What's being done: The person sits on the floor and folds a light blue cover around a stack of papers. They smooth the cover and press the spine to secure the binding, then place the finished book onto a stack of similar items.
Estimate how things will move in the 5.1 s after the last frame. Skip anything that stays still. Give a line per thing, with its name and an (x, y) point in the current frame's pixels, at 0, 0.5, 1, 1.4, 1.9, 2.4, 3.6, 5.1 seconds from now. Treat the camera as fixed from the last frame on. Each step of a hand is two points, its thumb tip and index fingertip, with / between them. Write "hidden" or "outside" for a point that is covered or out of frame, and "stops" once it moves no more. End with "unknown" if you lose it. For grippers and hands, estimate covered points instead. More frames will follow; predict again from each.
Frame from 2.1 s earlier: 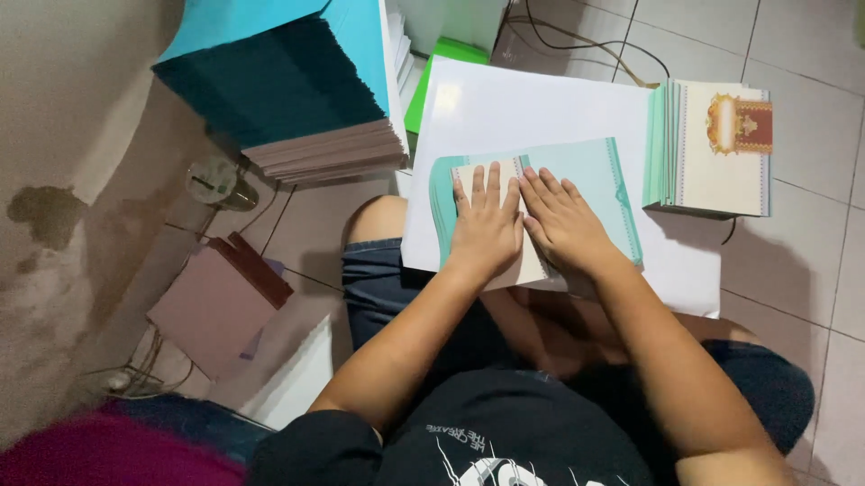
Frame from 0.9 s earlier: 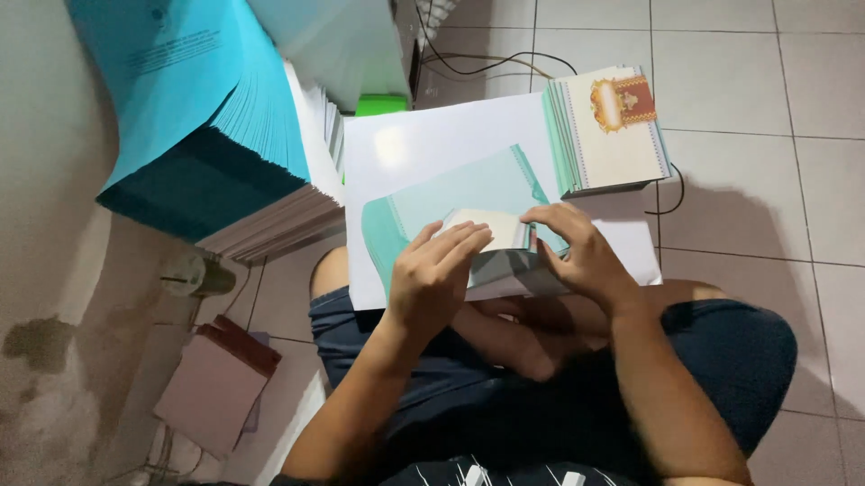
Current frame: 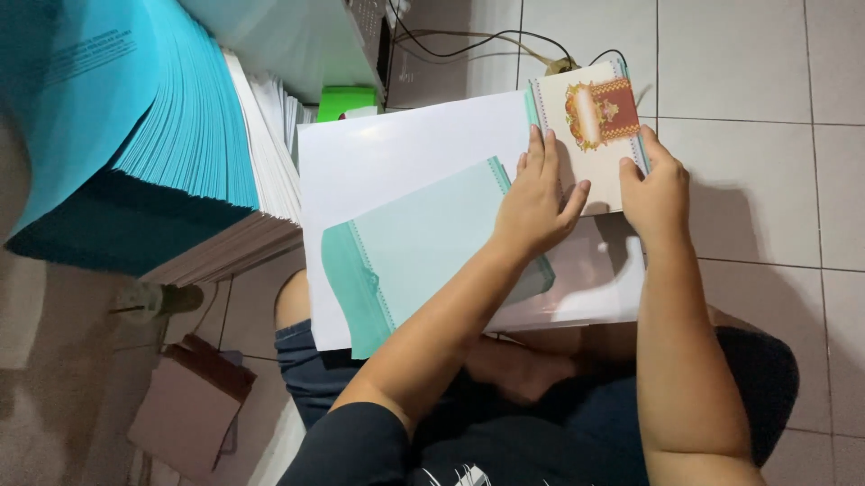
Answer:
stack of light blue unfolded sheets: (432, 250) (432, 250) (410, 286) (410, 281) (416, 303) (414, 325) (420, 291) (442, 279)
left hand: (591, 187)/(553, 137) (541, 277)/(541, 229) (368, 288)/(323, 259) (320, 259)/(301, 244) (333, 302)/(318, 272) (334, 315)/(309, 282) (358, 284)/(326, 255) (448, 288)/(446, 259)
right hand: (626, 164)/(643, 131) (587, 262)/(588, 240) (506, 279)/(531, 238) (506, 286)/(526, 246) (515, 274)/(546, 245) (533, 285)/(537, 259) (514, 229)/(531, 213) (514, 263)/(507, 243)

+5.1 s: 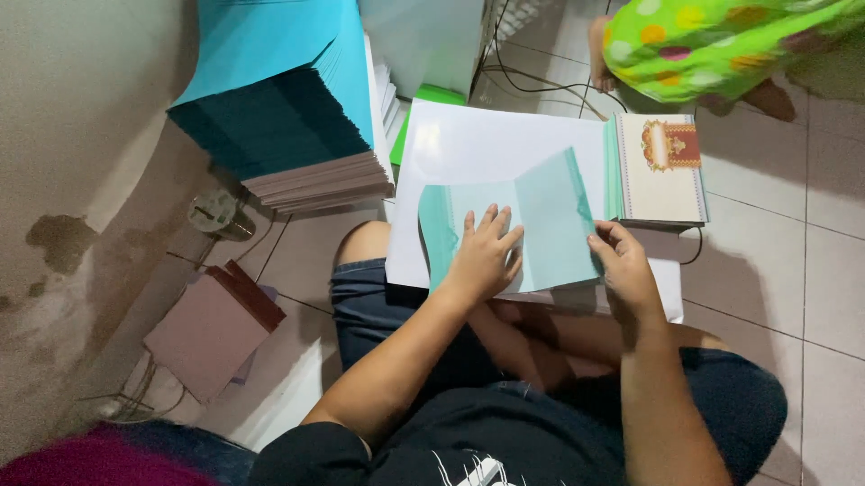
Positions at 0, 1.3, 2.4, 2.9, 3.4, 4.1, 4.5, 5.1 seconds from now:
cream and teal folded card: (520, 227) (481, 236) (479, 251) (488, 226) (484, 242) stops
left hand: (518, 255)/(522, 230) (495, 234)/(490, 201) (492, 277)/(519, 232) (458, 206)/(449, 191) (496, 232)/(493, 205) (488, 235)/(486, 202) stops
right hand: (590, 238)/(583, 224) (503, 245)/(509, 210) (572, 228)/(564, 208) (531, 243)/(537, 243) (523, 252)/(535, 251) (509, 222)/(489, 192) (527, 281)/(508, 246) (522, 273)/(506, 238)

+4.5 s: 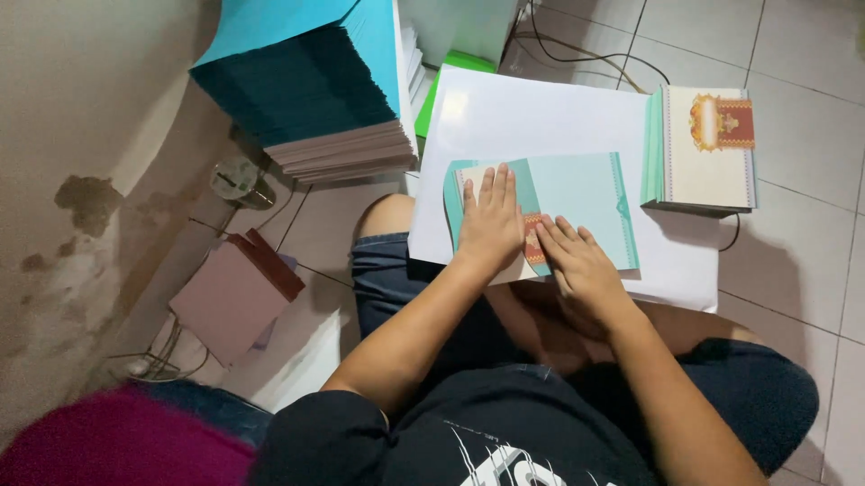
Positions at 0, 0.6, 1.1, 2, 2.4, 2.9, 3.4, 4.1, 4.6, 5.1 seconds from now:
cream and teal folded card: (506, 223) (505, 222) (510, 221) (504, 224) (500, 222) (500, 223) (507, 223) (505, 217) (598, 201) (706, 154)
left hand: (517, 211)/(512, 175) (512, 211)/(510, 175) (501, 213)/(508, 188) (515, 216)/(531, 183) (515, 211)/(510, 176) (515, 209)/(506, 173) (517, 209)/(506, 174) (506, 280)/(526, 243) (568, 225)/(589, 183) (566, 236)/(560, 194)
right hand: (554, 264)/(536, 227) (549, 256)/(534, 218) (559, 246)/(565, 202) (534, 253)/(538, 222) (534, 253)/(533, 216) (525, 222)/(523, 186) (518, 203)/(516, 168) (555, 229)/(547, 204) (657, 217)/(653, 214) (733, 174)/(750, 163)

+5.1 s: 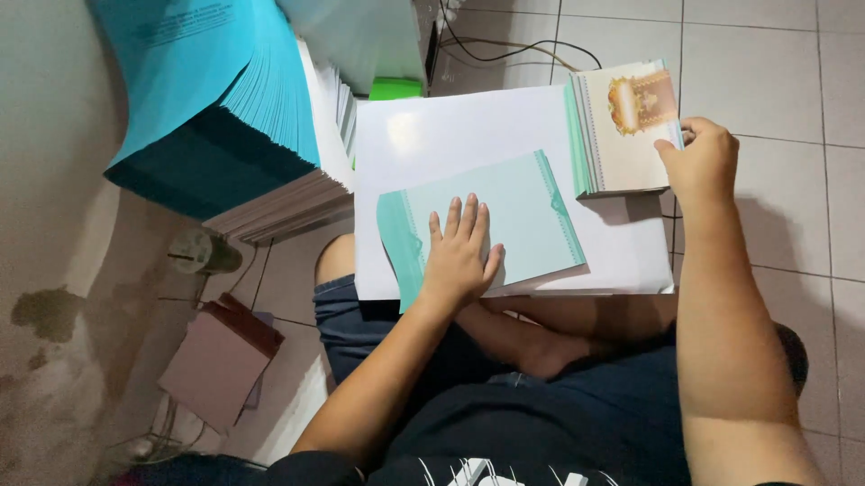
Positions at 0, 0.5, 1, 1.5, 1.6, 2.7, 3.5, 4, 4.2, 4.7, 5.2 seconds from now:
cream and teal folded card: (484, 224) (484, 224) (483, 224) (485, 223) (476, 228) (465, 229) (461, 230) (458, 231) (451, 244) (463, 216) (466, 231)
left hand: (500, 246)/(485, 205) (497, 249)/(486, 211) (492, 249)/(483, 214) (489, 249)/(481, 215) (486, 249)/(481, 217) (466, 230)/(459, 196) (458, 228)/(455, 196) (478, 253)/(495, 225) (473, 268)/(481, 225) (409, 204)/(411, 205) (459, 236)/(456, 205)
right hand: (661, 143)/(675, 128) (555, 237)/(577, 215) (549, 245)/(566, 209) (544, 245)/(555, 213) (532, 251)/(528, 225) (471, 222)/(471, 186) (467, 212)/(463, 177) (519, 215)/(525, 179) (532, 216)/(534, 181) (540, 212)/(529, 187) (508, 233)/(507, 200)

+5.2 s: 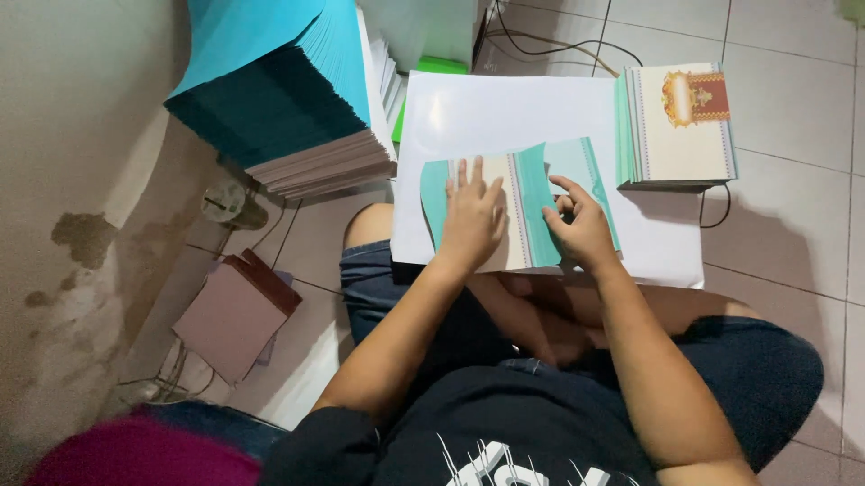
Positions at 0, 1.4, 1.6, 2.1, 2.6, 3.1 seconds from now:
left hand: (500, 209)/(501, 178) (504, 213)/(503, 176) (502, 212)/(503, 175) (488, 214)/(493, 179) (499, 220)/(532, 204) (503, 217)/(530, 193)
right hand: (547, 212)/(550, 181) (516, 219)/(514, 185) (509, 193)/(506, 158) (508, 260)/(524, 209) (551, 231)/(547, 206) (540, 215)/(526, 200)

